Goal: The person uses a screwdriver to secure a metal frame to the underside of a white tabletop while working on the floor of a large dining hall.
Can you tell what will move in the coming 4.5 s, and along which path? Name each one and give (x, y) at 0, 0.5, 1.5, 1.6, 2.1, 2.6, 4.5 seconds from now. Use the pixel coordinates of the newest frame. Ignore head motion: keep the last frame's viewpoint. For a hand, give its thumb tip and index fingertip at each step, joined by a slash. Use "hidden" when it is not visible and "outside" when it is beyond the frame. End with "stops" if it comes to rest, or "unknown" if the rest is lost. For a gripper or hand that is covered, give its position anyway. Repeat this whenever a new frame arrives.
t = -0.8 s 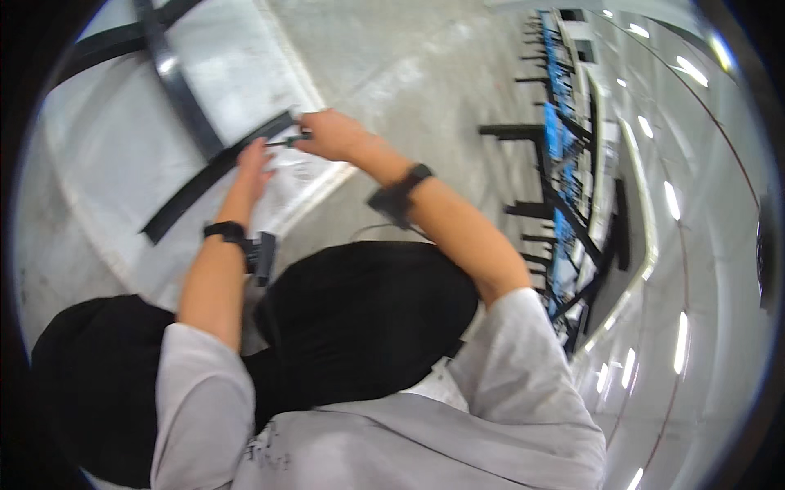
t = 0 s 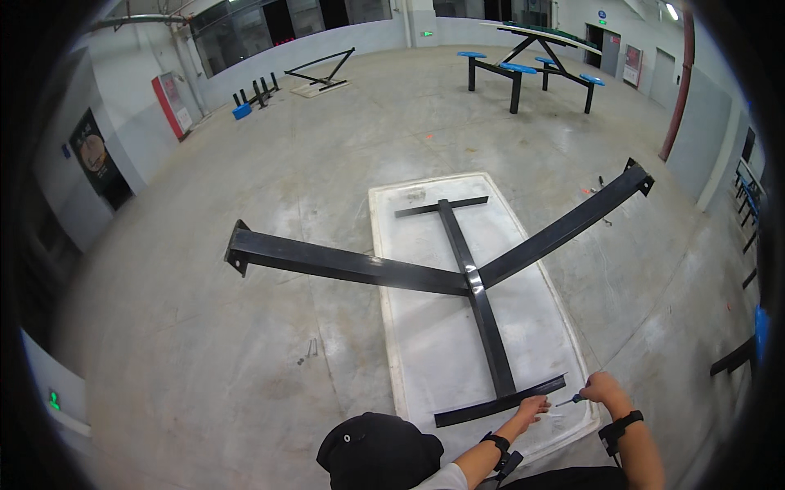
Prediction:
screwdriver with dark teal handle: (574, 398) (568, 402) (587, 377) stops
left hand: (546, 398)/(548, 401) (499, 443)/(497, 442) stops
right hand: (583, 395)/(590, 392) (575, 398)/(580, 399) (592, 378)/(603, 370) (591, 378)/(603, 370) (589, 380)/(601, 371) (587, 377)/(598, 370) (585, 374)/(597, 365)

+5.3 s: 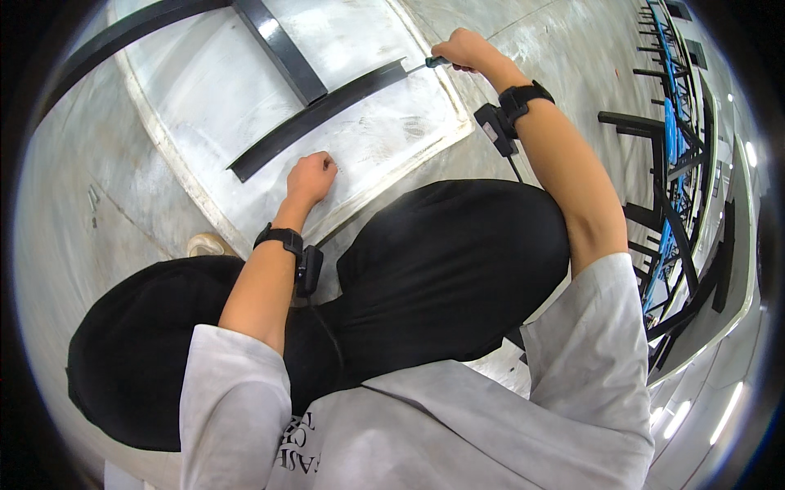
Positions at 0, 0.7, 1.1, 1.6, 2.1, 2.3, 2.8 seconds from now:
screwdriver with dark teal handle: (433, 61) (438, 45) (472, 51) (455, 53) (437, 59) (439, 60) (445, 64)
left hand: (333, 168)/(330, 167) (325, 84)/(333, 93) (344, 67)/(338, 75) (320, 39)/(303, 47) (427, 66)/(424, 55) (434, 73)/(427, 63) (444, 77)/(446, 71)
right hand: (435, 51)/(455, 62) (441, 29)/(446, 41) (481, 41)/(473, 45) (458, 53)/(471, 56) (450, 58)/(449, 46) (440, 58)/(432, 50) (451, 54)/(470, 63)

